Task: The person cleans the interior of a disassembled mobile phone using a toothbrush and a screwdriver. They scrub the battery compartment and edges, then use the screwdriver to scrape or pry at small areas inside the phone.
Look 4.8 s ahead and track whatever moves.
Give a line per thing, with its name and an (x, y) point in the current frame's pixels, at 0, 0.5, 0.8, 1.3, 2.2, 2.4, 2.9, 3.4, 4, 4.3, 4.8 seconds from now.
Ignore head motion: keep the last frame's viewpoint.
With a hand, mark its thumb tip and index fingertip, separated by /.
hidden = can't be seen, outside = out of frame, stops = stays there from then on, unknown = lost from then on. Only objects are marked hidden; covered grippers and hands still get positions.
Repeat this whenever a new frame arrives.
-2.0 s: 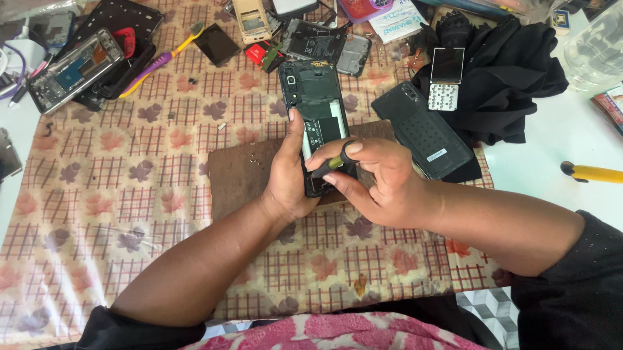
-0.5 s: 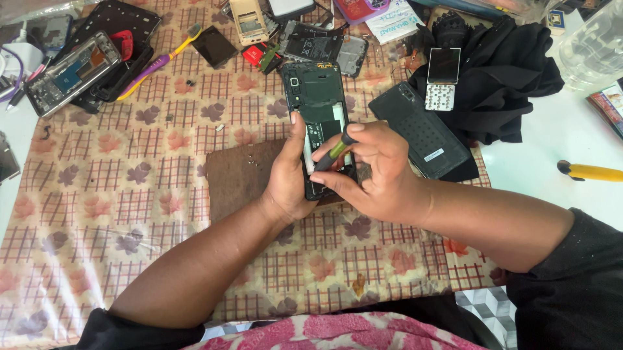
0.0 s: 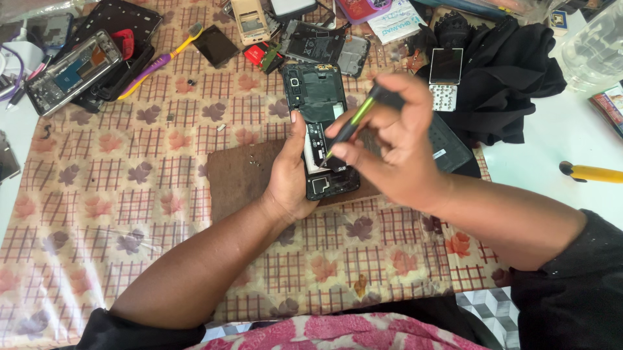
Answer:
black smartphone with exposed white battery bay: (320, 131) (317, 133) (318, 134) (318, 137) hidden hidden (334, 140) (327, 139) (319, 132) (314, 125) (305, 124)
black and green screwdriver: (352, 124) (420, 127) (410, 149) stops
yellow and purple toothbrush: (162, 61) (162, 61) (162, 61) (162, 61) (145, 67) (147, 67) outside (378, 67) (418, 101) (405, 131) (424, 105)
left hand: (290, 115)/(344, 126) (287, 117)/(341, 126) (289, 117)/(343, 125) (299, 118)/(343, 132) (325, 131)/(356, 137) (327, 131)/(360, 142) (340, 132)/(348, 137) (329, 127)/(348, 138) (306, 122)/(343, 123) (300, 116)/(344, 114) (289, 116)/(326, 111)
right hand: (339, 147)/(381, 81) (405, 134)/(397, 84) (401, 154)/(382, 112) (379, 107)/(373, 76) (174, 68)/(147, 39) (177, 63)/(148, 40) (228, 19)/(222, 3) (366, 93)/(355, 57) (381, 94)/(402, 98) (374, 125)/(390, 125) (396, 116)/(399, 103)

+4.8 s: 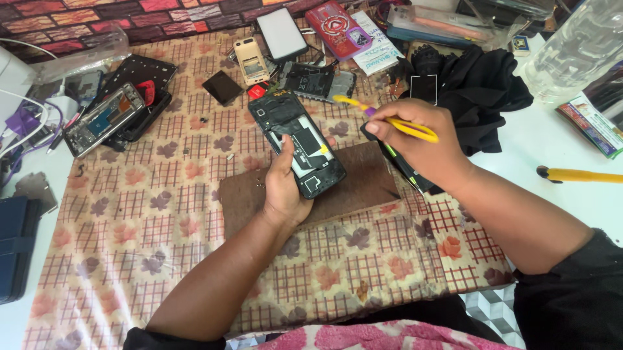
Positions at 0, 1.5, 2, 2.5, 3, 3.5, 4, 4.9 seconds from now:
black smartphone with exposed white battery bay: (297, 143) (320, 156) (322, 156) (322, 155) (320, 155) (320, 155) (314, 151) (313, 150)
yellow and purple toothbrush: (382, 117) (366, 104) (371, 100) (375, 100) (370, 101) (364, 105) (370, 103) (377, 94)
left hand: (282, 136)/(315, 130) (335, 164)/(338, 147) (336, 165)/(339, 148) (336, 165)/(337, 145) (334, 163)/(337, 143) (335, 163)/(339, 146) (327, 159)/(336, 145) (325, 161)/(333, 144)
right hand: (372, 129)/(375, 118) (378, 123)/(361, 101) (387, 116)/(364, 97) (387, 115)/(365, 97) (383, 117)/(364, 99) (377, 119)/(362, 101) (381, 118)/(365, 101) (388, 109)/(376, 93)

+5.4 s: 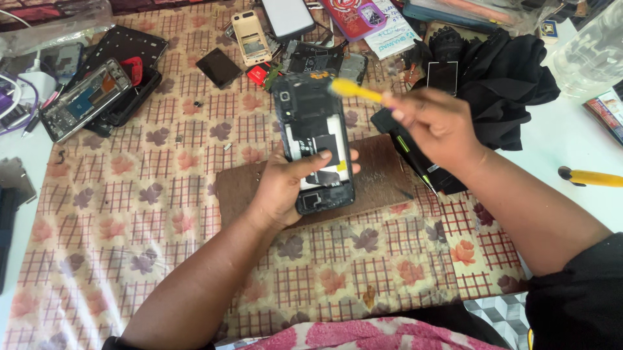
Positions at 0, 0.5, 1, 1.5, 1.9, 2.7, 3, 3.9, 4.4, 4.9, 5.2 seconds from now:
black smartphone with exposed white battery bay: (313, 146) (328, 157) (334, 159) (333, 159) (333, 159) (332, 158) (325, 155) (329, 156) stops
yellow and purple toothbrush: (394, 101) (362, 143) (373, 111) (361, 134) (358, 142) (359, 127) (378, 104) (361, 135) (378, 101) (362, 140) (357, 139)
left hand: (327, 157)/(338, 140) (344, 168)/(348, 147) (345, 174)/(348, 153) (345, 172)/(349, 153) (345, 173)/(350, 153) (343, 170)/(346, 153) (337, 164)/(341, 148) (341, 168)/(343, 148) stops
right hand: (396, 116)/(384, 97) (382, 140)/(358, 130) (385, 126)/(361, 110) (384, 137)/(357, 124) (376, 140)/(353, 131) (379, 142)/(350, 126) (391, 121)/(370, 101) (374, 137)/(353, 128) (385, 120)/(363, 108) (377, 135)/(355, 129) (374, 137)/(350, 126)

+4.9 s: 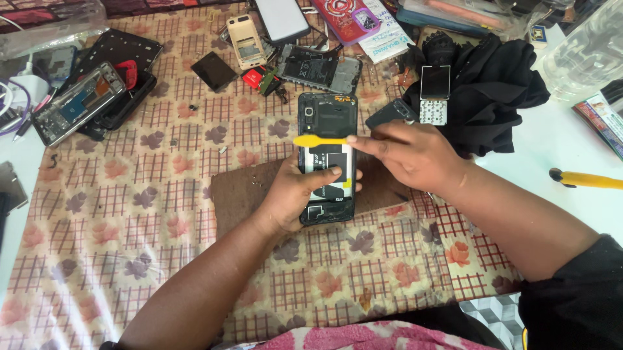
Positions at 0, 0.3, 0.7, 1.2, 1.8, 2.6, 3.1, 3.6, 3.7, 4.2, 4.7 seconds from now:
black smartphone with exposed white battery bay: (327, 158) (328, 159) (322, 155) (306, 144) (308, 139) (286, 133) (278, 127) (277, 127) (277, 128) (274, 126) (271, 123)
yellow and purple toothbrush: (360, 142) (355, 141) (352, 154) (347, 175) (343, 169) (341, 170) (359, 169) (369, 152) (364, 157) (359, 170) (363, 165)
left hand: (341, 170)/(345, 152) (339, 170)/(341, 151) (336, 166)/(345, 152) (243, 127)/(329, 127) (238, 117)/(327, 122) (240, 115)/(308, 109) (230, 109)/(303, 101) (229, 111)/(302, 104) (228, 111)/(302, 104) (226, 111)/(297, 101) (222, 110)/(294, 100)
right hand: (376, 137)/(354, 131) (372, 139)/(349, 127) (371, 158)/(344, 151) (366, 173)/(337, 172) (364, 175)/(335, 170) (360, 180)/(331, 178) (378, 164)/(352, 171) (383, 152)/(354, 156) (383, 156)/(353, 160) (379, 163)/(350, 171) (379, 163)/(350, 168)

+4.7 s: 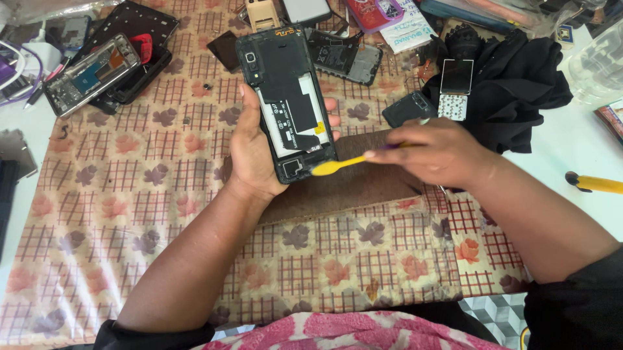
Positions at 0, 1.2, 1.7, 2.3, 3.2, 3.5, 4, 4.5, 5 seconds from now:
yellow and purple toothbrush: (378, 155) (352, 166) (355, 164) (363, 168) (357, 171) (357, 168) (379, 154) (370, 162) (412, 132)
left hand: (238, 86)/(313, 82) (233, 83)/(308, 78) (232, 86)/(304, 79) (231, 87)/(301, 77) (231, 86)/(305, 79) (232, 87)/(303, 78) (230, 86)/(298, 77) (244, 85)/(313, 81) (256, 77)/(306, 80)
right hand: (393, 153)/(365, 156) (376, 160)/(347, 170) (375, 159)/(349, 167) (372, 166)/(354, 171) (373, 173)/(349, 175) (376, 170)/(350, 172) (388, 153)/(368, 159) (384, 159)/(365, 166) (414, 132)/(403, 128)

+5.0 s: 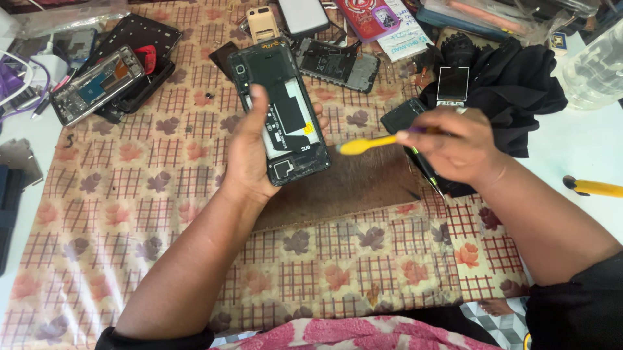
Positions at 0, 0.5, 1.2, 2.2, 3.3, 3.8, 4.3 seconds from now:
black smartphone with exposed white battery bay: (280, 112) (314, 132) (317, 138) (328, 146) (317, 148) stops
yellow and purple toothbrush: (407, 137) (402, 112) (405, 104) (403, 102) (393, 155) (376, 188) (382, 185)
left hand: (253, 88)/(302, 90) (317, 120)/(307, 95) (321, 128)/(314, 108) (330, 139)/(323, 114) (298, 123)/(310, 121) (302, 125)/(308, 119) (306, 125)/(312, 120)
right hand: (410, 137)/(398, 134) (405, 124)/(394, 107) (408, 115)/(396, 98) (407, 115)/(404, 89) (392, 166)/(395, 149) (373, 196)/(385, 184) (382, 196)/(391, 179)

